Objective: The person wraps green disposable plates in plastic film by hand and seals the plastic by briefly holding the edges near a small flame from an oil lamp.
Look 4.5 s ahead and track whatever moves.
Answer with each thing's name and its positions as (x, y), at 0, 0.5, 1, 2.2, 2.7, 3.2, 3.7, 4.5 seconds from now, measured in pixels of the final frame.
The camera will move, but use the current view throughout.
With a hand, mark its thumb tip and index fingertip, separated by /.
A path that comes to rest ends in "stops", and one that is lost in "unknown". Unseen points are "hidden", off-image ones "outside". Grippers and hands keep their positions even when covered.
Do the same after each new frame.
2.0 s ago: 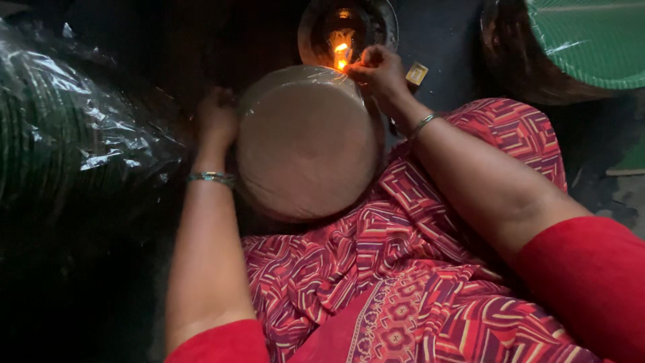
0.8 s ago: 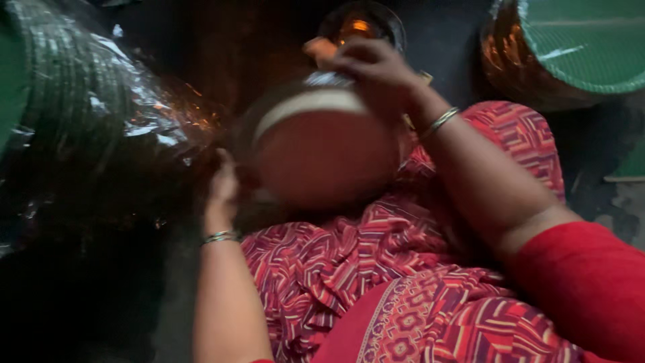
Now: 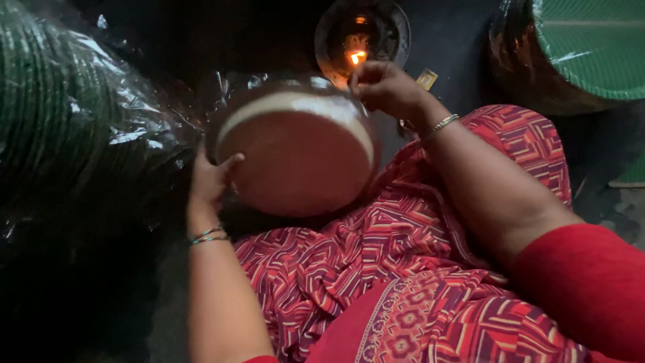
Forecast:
plastic-wrapped pack of green plates: (292, 148) (262, 126) (264, 131) (277, 174) (311, 151) (297, 161) (246, 200) (300, 146)
left hand: (247, 155)/(222, 131) (287, 189)/(253, 145) (255, 205)/(249, 209) (208, 136)/(210, 133) (239, 121)/(240, 122) (218, 113)/(224, 117) (261, 121)/(261, 119) (264, 154)/(249, 143)
right hand: (357, 89)/(354, 85) (334, 113)/(334, 85) (346, 143)/(351, 144) (347, 94)/(344, 95) (361, 79)/(367, 72) (356, 102)/(353, 85) (279, 134)/(277, 125) (357, 76)/(354, 81)

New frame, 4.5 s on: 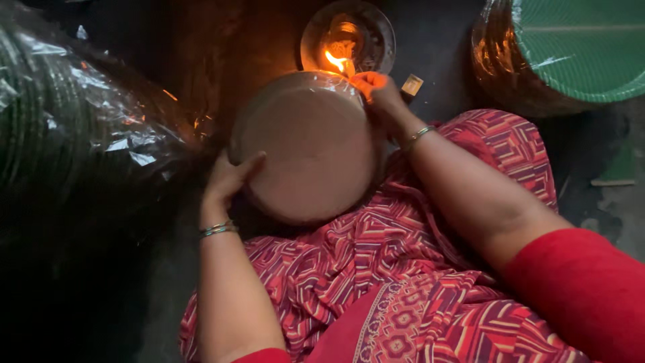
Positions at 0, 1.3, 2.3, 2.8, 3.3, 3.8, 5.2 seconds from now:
plastic-wrapped pack of green plates: (306, 147) outside outside stops
plastic-wrapped pack of green plates: hidden hidden outside outside (256, 191) (259, 139) (278, 231)
left hand: (264, 156)/(247, 146) (527, 92)/(520, 15) (6, 224)/outside outside (15, 165)/(23, 176) (247, 229)/(234, 224) (211, 228)/(210, 231)
right hand: (355, 77)/(351, 81) (585, 86)/(602, 70) (189, 103)/(142, 49) (159, 8)/outside unknown

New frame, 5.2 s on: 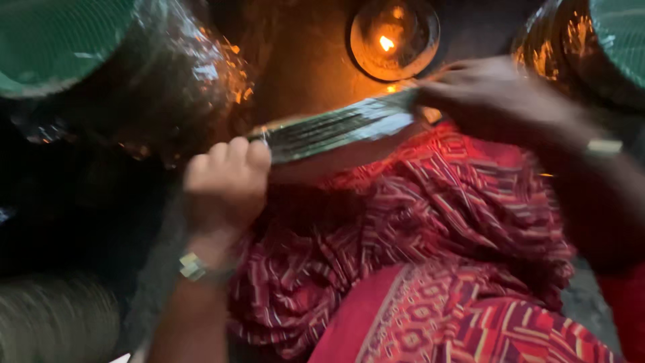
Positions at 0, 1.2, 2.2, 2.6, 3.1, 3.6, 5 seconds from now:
plastic-wrapped pack of green plates: (338, 136) (336, 142) (350, 135) (376, 150) (385, 140) (353, 136) (310, 109)
left hand: (248, 149)/(246, 152) (249, 81)/(254, 80) (291, 60)/(295, 65) (340, 81)/(335, 87) (275, 117)/(296, 126) (319, 134)/(288, 119) (264, 172)/(259, 158)
right hand: (433, 101)/(413, 102) (405, 82)/(402, 77) (411, 121)/(415, 100) (354, 97)/(353, 88) (447, 78)/(443, 80) (414, 91)/(413, 93) (370, 157)/(374, 161)

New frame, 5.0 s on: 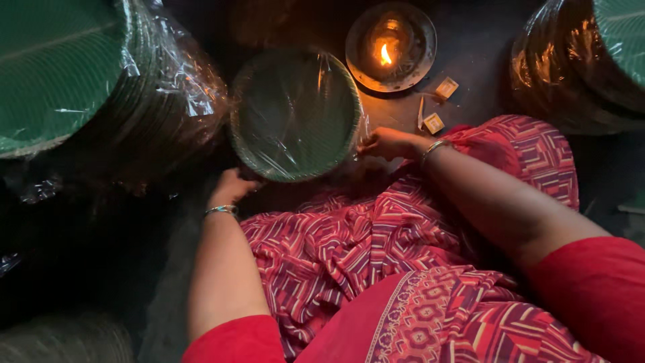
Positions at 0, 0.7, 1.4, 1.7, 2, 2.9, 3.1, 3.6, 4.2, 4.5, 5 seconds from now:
plastic-wrapped pack of green plates: (296, 115) (384, 191) (334, 142) (338, 141) (340, 141) (327, 152) (339, 140) (322, 139) (498, 51) outside outside
left hand: (262, 184)/(255, 171) (192, 147)/(177, 148) (253, 109)/(256, 114) (263, 101)/(263, 108) (259, 105)/(262, 107) (249, 103)/(246, 98) (271, 138)/(267, 139) (275, 142)/(257, 133) (398, 113)/(359, 44) (572, 81)/outside (456, 84)/(453, 24)
right hand: (362, 152)/(367, 155) (416, 66)/(404, 83) (386, 77)/(381, 79) (388, 79)/(397, 76) (388, 75)/(400, 71) (341, 105)/(339, 104) (388, 79)/(383, 81) (381, 88)/(380, 88) (504, 140)/(530, 101) outside (561, 93)/(603, 60)

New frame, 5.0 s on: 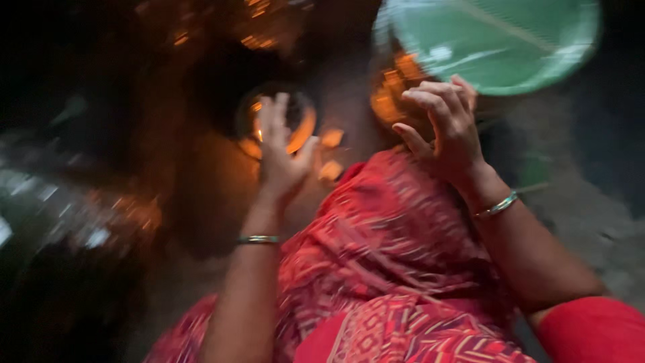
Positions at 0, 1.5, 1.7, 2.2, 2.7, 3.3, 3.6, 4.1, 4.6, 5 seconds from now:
plastic-wrapped pack of green plates: hidden (160, 220) (184, 183) (228, 196) (215, 170) (210, 171) (208, 168) (215, 171) (288, 263) (217, 231)
left hand: (311, 138)/(278, 93) outside (148, 290)/(135, 276) (210, 232)/(206, 250) (221, 242)/(219, 248) (191, 215)/(198, 222) (198, 230)/(213, 234) (204, 234)/(213, 236) (103, 266)/(99, 266) (86, 256)/(73, 274)
right hand: (393, 128)/(406, 96) (223, 90)/(208, 59) (297, 166)/(277, 140) (269, 198)/(286, 165) (285, 183)/(294, 187) (261, 174)/(266, 135) (270, 175)/(282, 185) (284, 166)/(284, 172) (285, 166)/(275, 166) (289, 151)/(292, 147)

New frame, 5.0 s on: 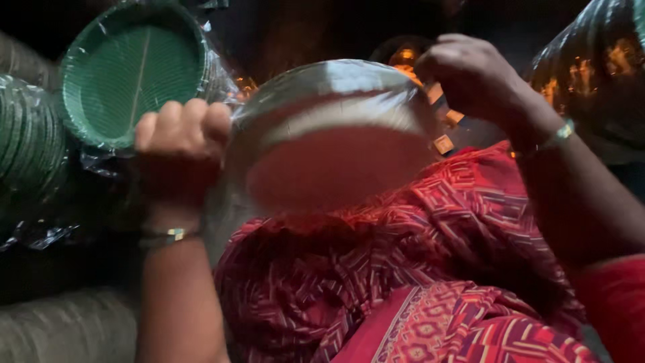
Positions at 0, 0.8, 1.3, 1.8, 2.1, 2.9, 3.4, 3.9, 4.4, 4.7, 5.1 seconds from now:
plastic-wrapped pack of green plates: (333, 139) (333, 158) (340, 154) (350, 152) (345, 163) (344, 144) (329, 142) (302, 115) (299, 121) (306, 107) (394, 182)
left hand: (220, 120)/(205, 134) (262, 115)/(266, 113) (279, 106)/(273, 91) (305, 99)/(304, 100) (280, 97)/(279, 104) (309, 146)/(280, 134) (286, 139)/(262, 115) (306, 183)/(284, 143) (265, 194)/(262, 196) (257, 169)/(257, 169) (222, 111)/(210, 105)
right hand: (423, 83)/(431, 78) (385, 94)/(381, 96) (388, 90)/(400, 87) (356, 112)/(354, 105) (302, 127)/(303, 119) (402, 91)/(400, 94) (390, 95)/(391, 93) (359, 114)/(363, 91) (360, 168)/(369, 172) (385, 155)/(386, 155) (430, 49)/(427, 46)

